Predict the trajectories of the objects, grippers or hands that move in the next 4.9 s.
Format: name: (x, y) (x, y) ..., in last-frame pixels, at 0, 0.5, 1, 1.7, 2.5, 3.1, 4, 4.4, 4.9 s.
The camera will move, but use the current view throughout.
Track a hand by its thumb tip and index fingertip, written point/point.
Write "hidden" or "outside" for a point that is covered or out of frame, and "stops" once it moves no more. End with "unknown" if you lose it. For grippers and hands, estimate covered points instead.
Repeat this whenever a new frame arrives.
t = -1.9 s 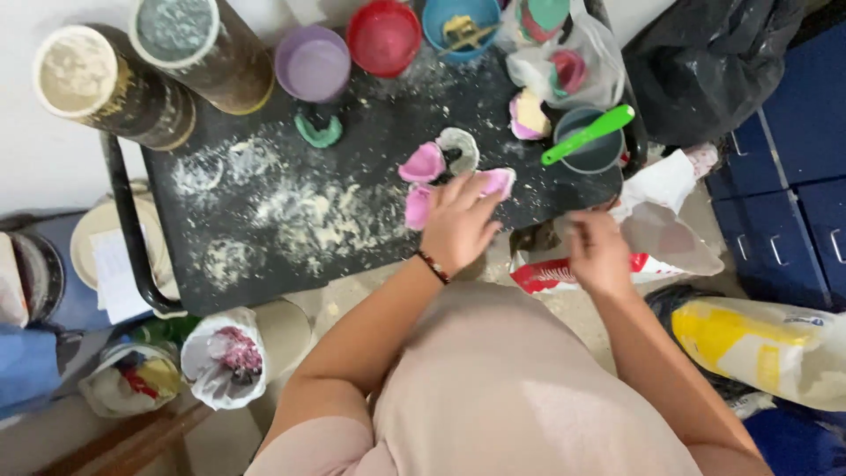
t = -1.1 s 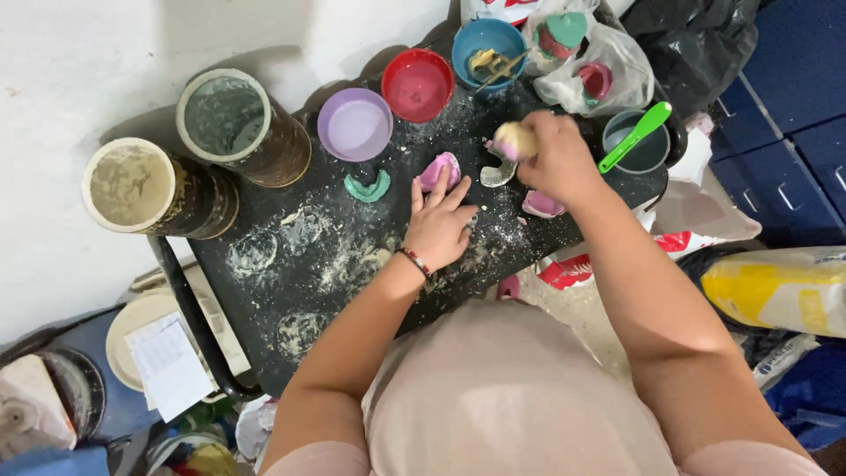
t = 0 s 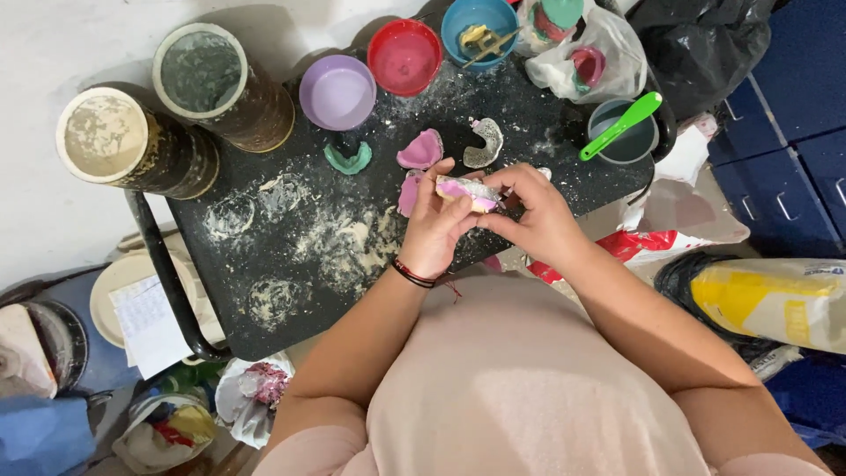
yellow plaster dental cast: (465, 200) (466, 206) (465, 208) (452, 213) (471, 225) (463, 198) (413, 195) (418, 202) (425, 198)
metal tray with pink dental impression: (469, 189) (474, 198) (466, 197) (511, 143) (493, 184) (481, 212) stops
small scrap of pink impression material: hidden hidden hidden (431, 203) (462, 207) (543, 179) (527, 154) stops
left hand: (468, 198)/(451, 165) (482, 209)/(459, 169) (473, 206)/(455, 180) (447, 225)/(437, 164) (468, 234)/(483, 180) (472, 231)/(475, 152) (425, 220)/(402, 154) (440, 223)/(413, 164) (446, 224)/(419, 159)
right hand: (477, 219)/(485, 181) (489, 218)/(487, 188) (485, 200)/(474, 182) (546, 123)/(537, 141) (461, 206)/(428, 196) (547, 164)/(535, 164) (505, 161)/(504, 153) (475, 153)/(484, 156) (486, 166)/(490, 155)

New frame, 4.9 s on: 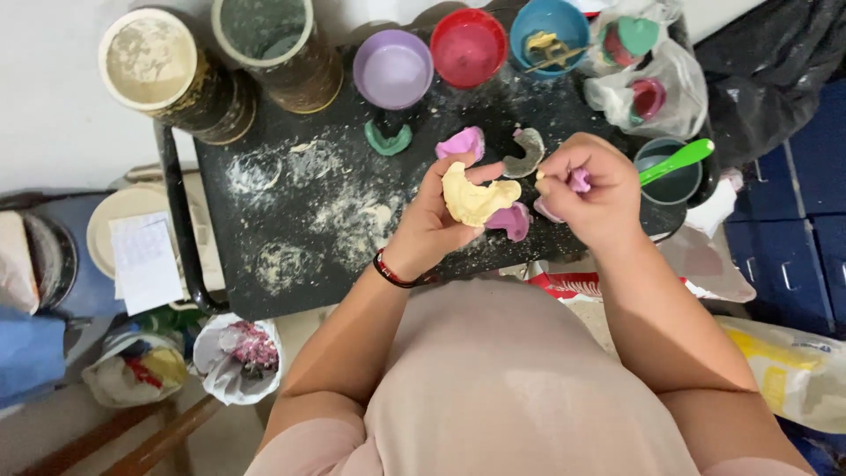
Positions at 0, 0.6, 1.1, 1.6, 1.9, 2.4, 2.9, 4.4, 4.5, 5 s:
yellow plaster dental cast: (473, 201) (492, 208) (494, 210) (493, 206) (475, 196) (273, 194) (279, 239) (601, 297) (594, 293) (580, 264)
small scrap of pink impression material: (579, 181) (626, 202) (582, 215) (630, 167) (519, 188) (415, 208) (383, 185) hidden hidden hidden
tiny yellow plaster chip: (539, 175) (587, 208) (533, 205) hidden hidden hidden hidden hidden hidden hidden
left hand: (483, 230)/(472, 158) (494, 236)/(491, 162) (505, 234)/(496, 161) (507, 233)/(492, 161) (493, 227)/(462, 141) (303, 204)/(235, 168) (300, 250)/(247, 216) (600, 334)/(624, 250) (593, 327)/(619, 253) (596, 302)/(608, 233)
right hand: (536, 180)/(544, 170) (583, 213)/(587, 203) (537, 205)/(538, 198) (589, 163)/(602, 162) (474, 239)/(479, 225) (405, 212)/(411, 209) (368, 198)/(367, 186) (642, 249)/(635, 277) (625, 247)/(634, 276) (610, 222)/(623, 263)

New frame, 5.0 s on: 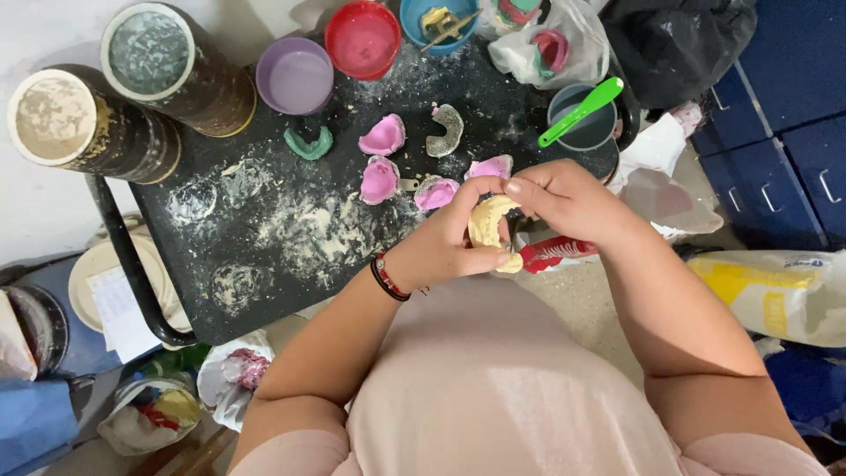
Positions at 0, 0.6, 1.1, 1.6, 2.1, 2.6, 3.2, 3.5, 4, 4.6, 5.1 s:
yellow plaster dental cast: (488, 226) (487, 216) (503, 200) (527, 228) (517, 248) (532, 201) (530, 204) (517, 217) (531, 229) (533, 213) (470, 249)
left hand: (505, 260)/(508, 190) (483, 240)/(502, 186) (508, 242)/(515, 148) (541, 266)/(560, 171) (527, 288)/(563, 205) (549, 242)/(538, 149) (540, 237)/(505, 150) (491, 209)/(494, 188) (501, 215)/(513, 208) (504, 228)/(513, 213) (451, 269)/(458, 245)
right hand: (506, 180)/(530, 217) (530, 184)/(528, 221) (682, 206)/(670, 212) (546, 225)/(555, 254) (528, 262)/(544, 283) (690, 200)/(675, 216) (571, 197)/(554, 225) (554, 195)/(548, 224) (576, 206)/(556, 246) (667, 240)/(694, 216) (501, 212)/(478, 199)

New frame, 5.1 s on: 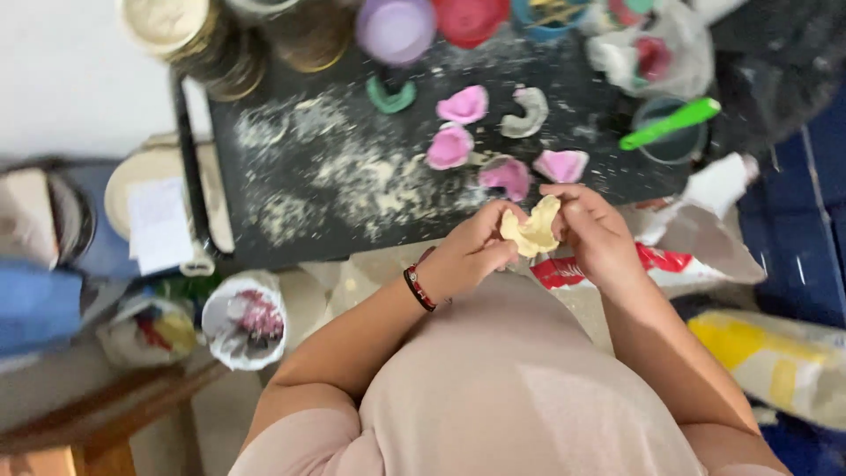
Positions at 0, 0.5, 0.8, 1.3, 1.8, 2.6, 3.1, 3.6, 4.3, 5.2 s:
yellow plaster dental cast: (531, 233) (336, 243) (311, 262) (339, 351) outside outside outside outside outside outside
tiny yellow plaster chip: hidden (377, 165) (373, 189) (363, 238) hidden hidden hidden hidden outside outside
left hand: (513, 246)/(523, 224) (353, 252)/(323, 232) (322, 274)/(288, 256) (357, 366)/(296, 359) outside outside outside outside outside outside
right hand: (571, 204)/(548, 187) (382, 170)/(378, 162) (375, 162)/(376, 156) (363, 241)/(366, 233) outside outside outside outside outside outside

